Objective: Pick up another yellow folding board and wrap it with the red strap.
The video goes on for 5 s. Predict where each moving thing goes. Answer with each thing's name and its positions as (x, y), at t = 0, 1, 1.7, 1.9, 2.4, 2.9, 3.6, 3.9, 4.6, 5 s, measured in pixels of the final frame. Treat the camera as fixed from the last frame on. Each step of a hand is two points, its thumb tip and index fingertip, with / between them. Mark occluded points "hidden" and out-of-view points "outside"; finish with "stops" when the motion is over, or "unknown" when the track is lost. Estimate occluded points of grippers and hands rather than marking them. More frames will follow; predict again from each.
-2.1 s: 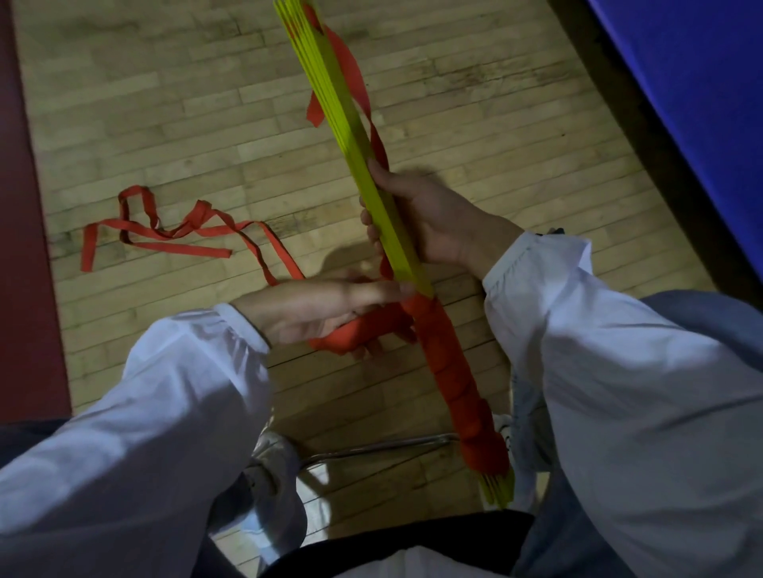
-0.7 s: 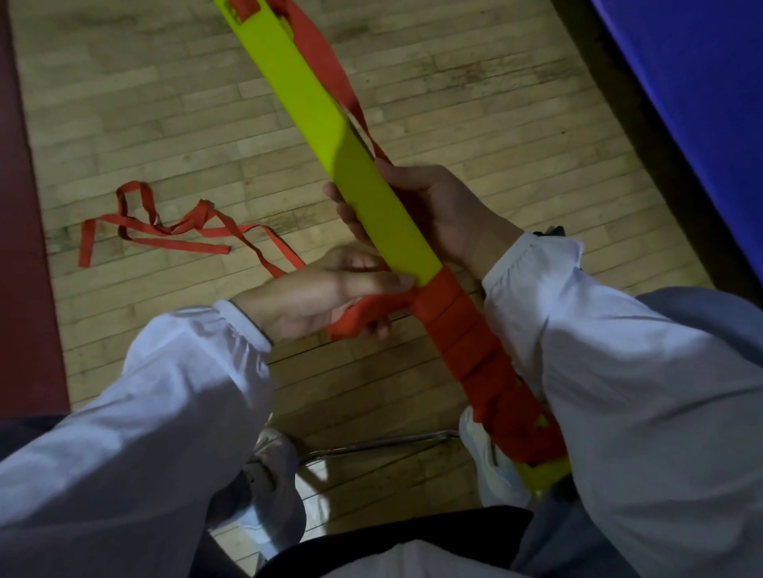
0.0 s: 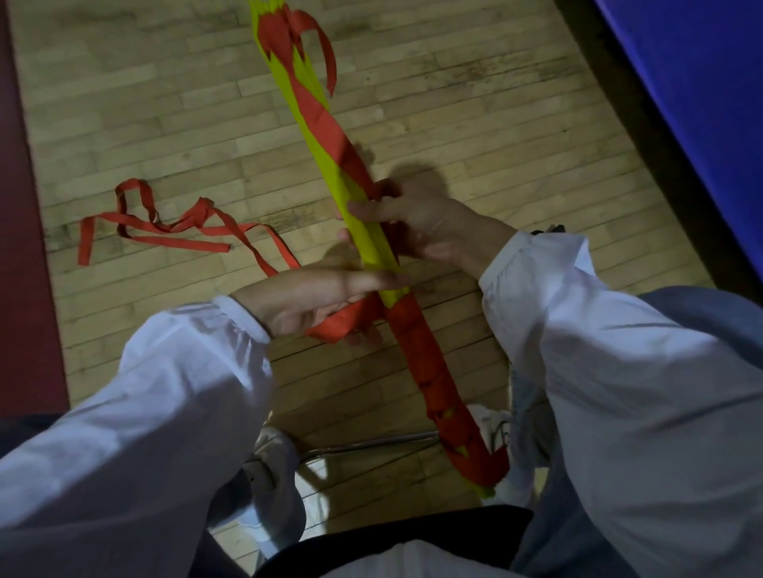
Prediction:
left hand: (414, 280)/(402, 285) (412, 299)/(423, 299) (405, 298)/(416, 307) (408, 296)/(424, 302) (403, 295)/(418, 296) (385, 278)/(386, 287) (416, 271)/(417, 281) (415, 268)/(414, 279) (403, 273)/(406, 289) (402, 285)/(402, 293)
right hand: (343, 211)/(338, 205) (359, 201)/(346, 203) (348, 196)/(349, 207) (364, 156)/(339, 203) (359, 173)/(331, 204) (359, 170)/(338, 202) (348, 157)/(335, 199) (347, 175)/(327, 209) (343, 190)/(343, 214) (338, 211)/(337, 208)

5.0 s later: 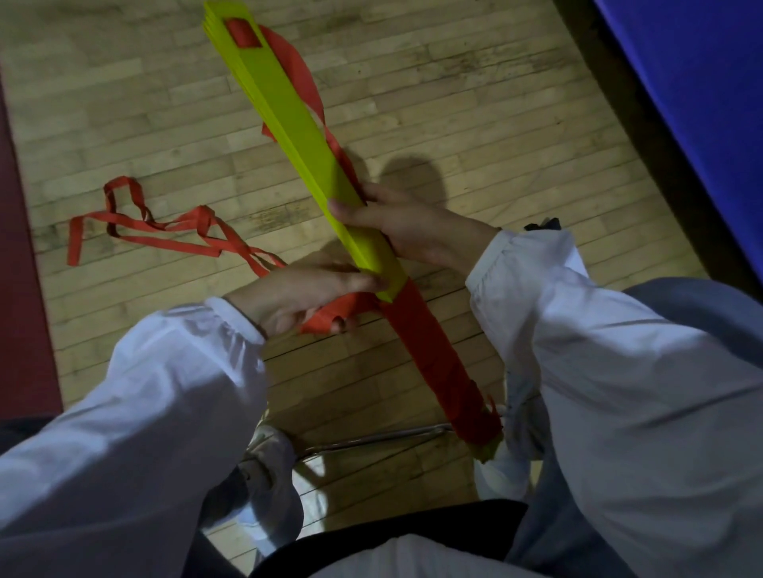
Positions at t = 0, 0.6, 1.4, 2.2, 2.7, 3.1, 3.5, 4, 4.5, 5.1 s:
yellow folding board with red strap: (378, 260) (398, 263) (379, 257) (387, 260) (389, 259) (380, 270) (359, 233) (344, 224) (352, 263) (356, 394)
left hand: (393, 281)/(394, 290) (405, 279)/(407, 292) (394, 283)/(392, 292) (404, 254)/(401, 279) (401, 265)/(409, 281) (394, 270)/(399, 279) (367, 241)/(377, 249) (349, 233)/(361, 264) (348, 266)/(365, 284) (371, 376)/(367, 413)
right hand: (327, 207)/(327, 204) (357, 142)/(325, 181) (341, 167)/(331, 209) (344, 195)/(322, 208) (346, 199)/(341, 210) (336, 206)/(333, 201) (345, 193)/(328, 256) (361, 200)/(360, 271) (354, 227)/(339, 278) (369, 395)/(359, 420)

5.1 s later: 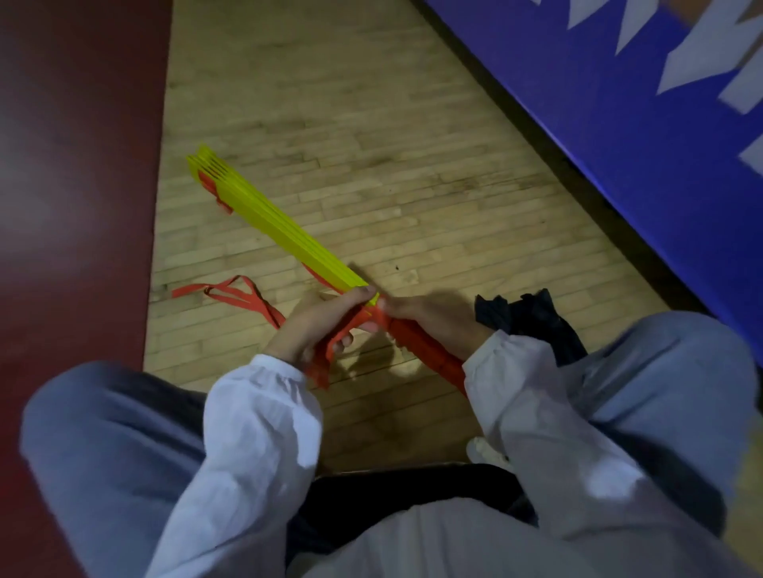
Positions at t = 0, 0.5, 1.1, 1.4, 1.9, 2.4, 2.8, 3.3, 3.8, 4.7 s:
left hand: (378, 286)/(376, 317) (388, 295)/(393, 326) (372, 292)/(378, 326) (357, 303)/(362, 330) (381, 310)/(387, 329) (368, 292)/(379, 322) (363, 288)/(368, 321) (381, 293)/(389, 322) (380, 306)/(388, 327) (374, 295)/(384, 316)
right hand: (377, 300)/(372, 328) (397, 313)/(392, 333) (375, 330)/(393, 300) (369, 345)/(382, 309) (394, 320)/(399, 312) (390, 317)/(405, 300) (376, 331)/(397, 317) (393, 307)/(399, 340) (398, 307)/(411, 300) (404, 317)/(414, 315)

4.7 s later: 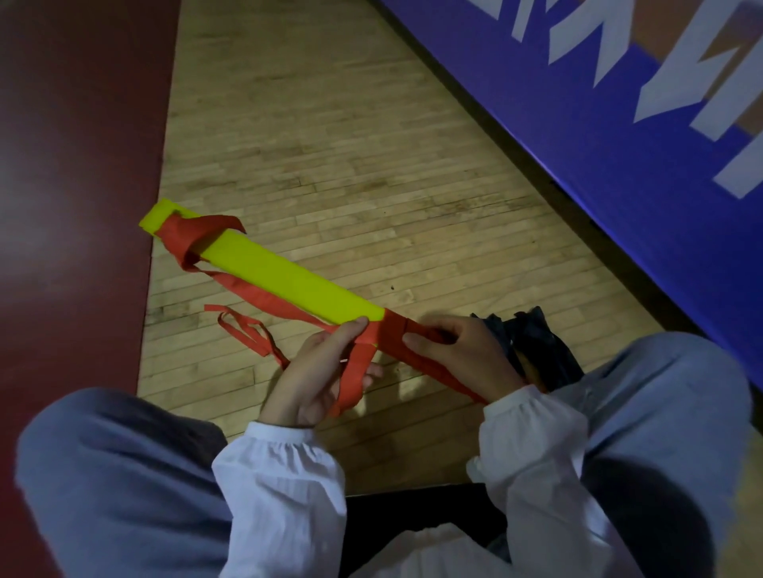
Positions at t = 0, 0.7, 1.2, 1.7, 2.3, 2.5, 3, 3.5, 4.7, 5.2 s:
left hand: (370, 316)/(380, 336) (368, 305)/(379, 335) (364, 314)/(379, 351) (377, 318)/(386, 342) (371, 319)/(379, 346) (365, 327)/(377, 354) (375, 325)/(379, 350) (382, 321)/(386, 344) stops
right hand: (399, 336)/(408, 334) (394, 338)/(415, 324) (399, 313)/(408, 335) (410, 327)/(408, 345) (393, 341)/(418, 323) (389, 349)/(414, 327) (398, 336)/(412, 328) (395, 338)/(420, 324) (404, 321)/(411, 359) (400, 331)/(415, 321)

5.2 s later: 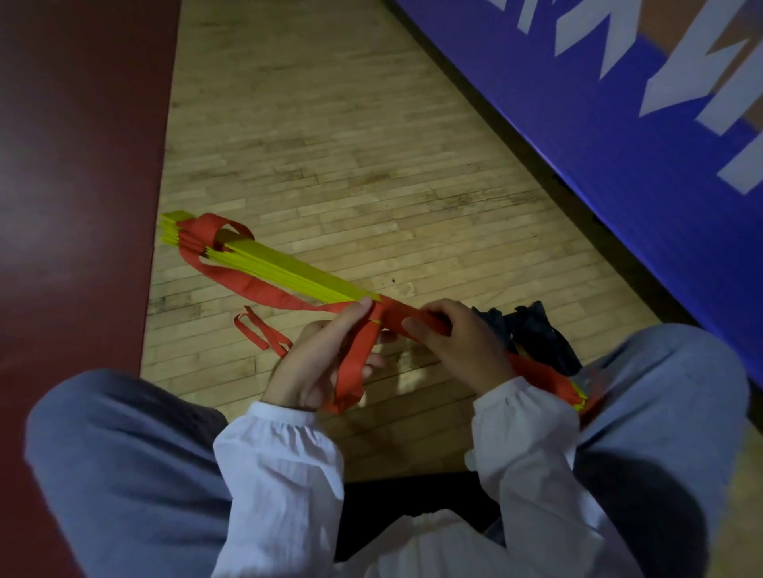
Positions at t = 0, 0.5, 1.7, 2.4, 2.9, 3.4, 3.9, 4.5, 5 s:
yellow folding board with red strap: (380, 310) (370, 315) (380, 314) (386, 322) (374, 319) (358, 316) (357, 320) (360, 315) (356, 323)
left hand: (378, 297)/(385, 329) (361, 309)/(374, 342) (376, 296)/(380, 334) (375, 308)/(382, 340) (369, 312)/(375, 335) (350, 312)/(364, 326) (346, 322)/(353, 326) (351, 301)/(363, 327) (345, 296)/(349, 335)
right hand: (401, 318)/(416, 310) (389, 326)/(403, 312) (387, 335)/(417, 325) (398, 308)/(409, 341) (386, 319)/(390, 316) (365, 331)/(384, 309) (382, 336)/(397, 318) (388, 330)/(406, 312) (374, 326)/(393, 332)

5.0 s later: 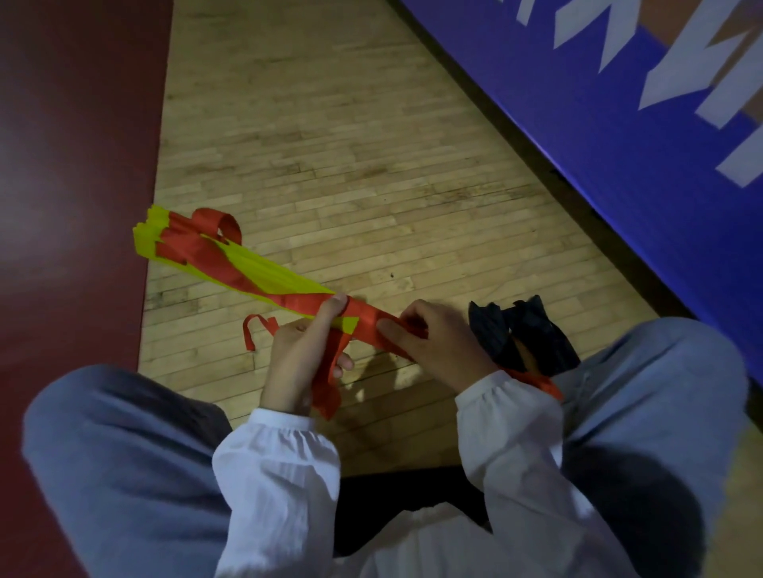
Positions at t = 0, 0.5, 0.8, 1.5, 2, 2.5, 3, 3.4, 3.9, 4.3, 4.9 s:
yellow folding board with red strap: (356, 317) (362, 312) (367, 305) (361, 314) (370, 312) (369, 311) (368, 320) (371, 316) (363, 316) (359, 319) (368, 316)
left hand: (344, 290)/(349, 329) (360, 292)/(371, 319) (362, 304)/(371, 325) (344, 305)/(359, 335) (360, 306)/(371, 332) (360, 297)/(376, 330) (358, 290)/(375, 340) (349, 283)/(379, 322) (361, 294)/(370, 333) (346, 306)/(358, 338) (364, 308)/(377, 340)
right hand: (375, 320)/(393, 327) (384, 312)/(380, 326) (388, 312)/(397, 309) (373, 326)/(389, 310) (379, 326)/(390, 316) (376, 327)/(399, 311) (382, 308)/(383, 332) (381, 307)/(393, 338) (363, 332)/(390, 313) (367, 335)/(385, 319) (387, 316)/(404, 317)

